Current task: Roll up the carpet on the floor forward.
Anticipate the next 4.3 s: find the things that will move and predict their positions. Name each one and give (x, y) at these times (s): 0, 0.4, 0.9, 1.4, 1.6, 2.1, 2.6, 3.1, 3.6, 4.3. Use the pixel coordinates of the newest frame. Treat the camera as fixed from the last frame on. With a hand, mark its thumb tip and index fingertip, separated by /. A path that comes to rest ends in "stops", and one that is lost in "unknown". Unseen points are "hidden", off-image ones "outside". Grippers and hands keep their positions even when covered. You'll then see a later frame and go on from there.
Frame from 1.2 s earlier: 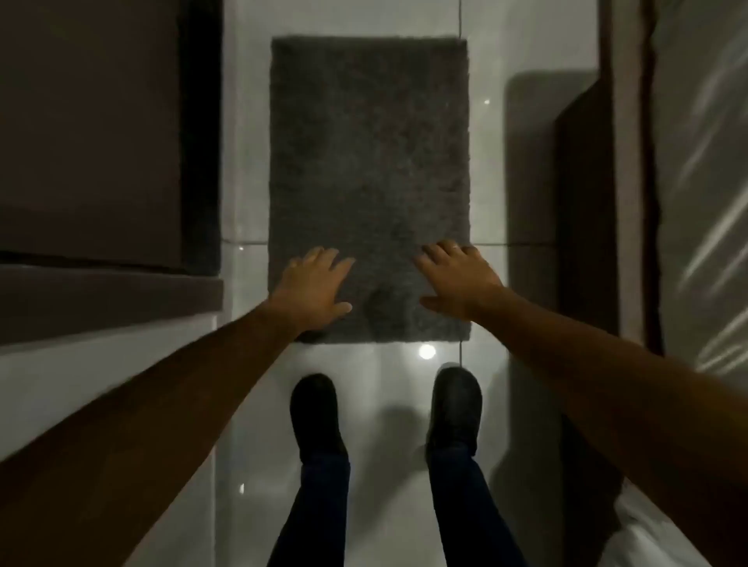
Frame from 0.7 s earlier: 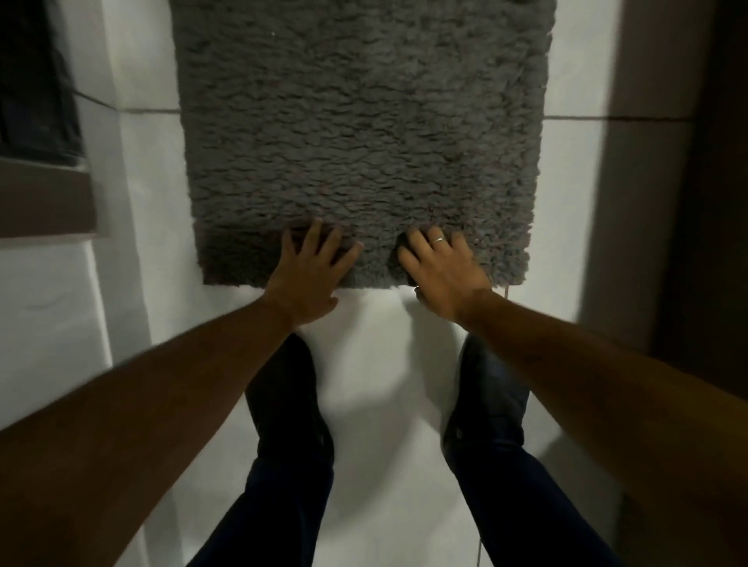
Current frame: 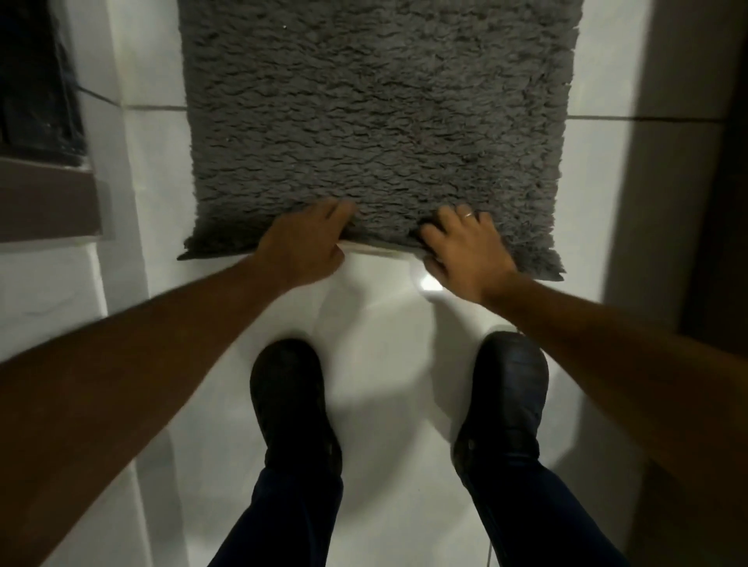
gray shaggy carpet with cream backing: (378, 126) (376, 82) (382, 73) (383, 58) (385, 74) (385, 56) (389, 62) (387, 34) (386, 52) (389, 34)
left hand: (335, 249)/(346, 212) (337, 243)/(325, 197) (317, 235)/(315, 200) (315, 237)/(328, 212) (332, 259)/(329, 205) (321, 229)/(333, 191) (325, 232)/(328, 197) (339, 200)/(330, 116) (322, 268)/(345, 213) (339, 215)/(344, 119)
right hand: (429, 258)/(431, 233) (438, 220)/(441, 197) (430, 228)/(430, 191) (431, 226)/(437, 203) (439, 211)/(447, 193) (440, 231)/(430, 184) (420, 249)/(442, 178) (436, 205)/(445, 125) (445, 258)/(439, 213) (446, 193)/(461, 105)

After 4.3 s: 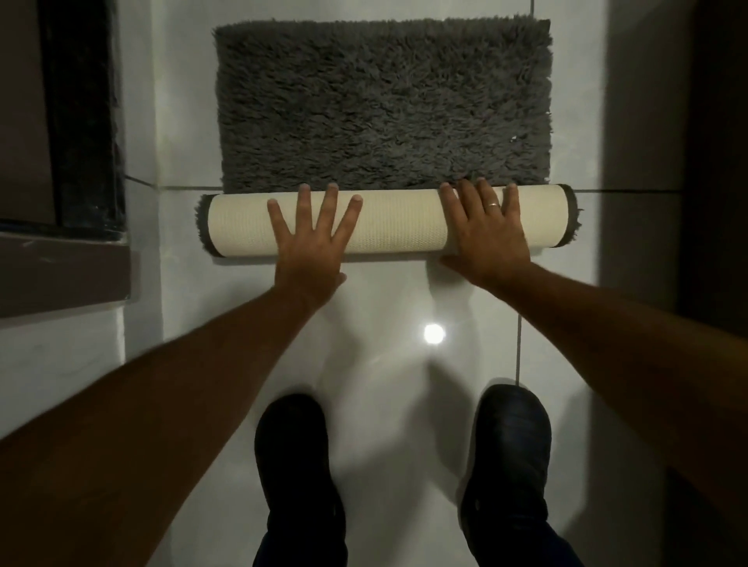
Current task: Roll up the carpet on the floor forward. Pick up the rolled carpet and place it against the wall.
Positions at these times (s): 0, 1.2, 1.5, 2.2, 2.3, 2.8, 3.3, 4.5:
gray shaggy carpet with cream backing: (386, 146) (396, 199) (397, 176) (391, 192) (392, 200) outside hidden hidden
left hand: (344, 275)/(348, 196) (368, 265)/(352, 163) (372, 239)/(364, 130) (359, 214)/(315, 160) (332, 210)/(259, 222) outside unknown
right hand: (439, 256)/(449, 184) (425, 254)/(471, 164) (413, 173)/(439, 108) (382, 212)/(395, 168) (381, 217)/(390, 168) unknown

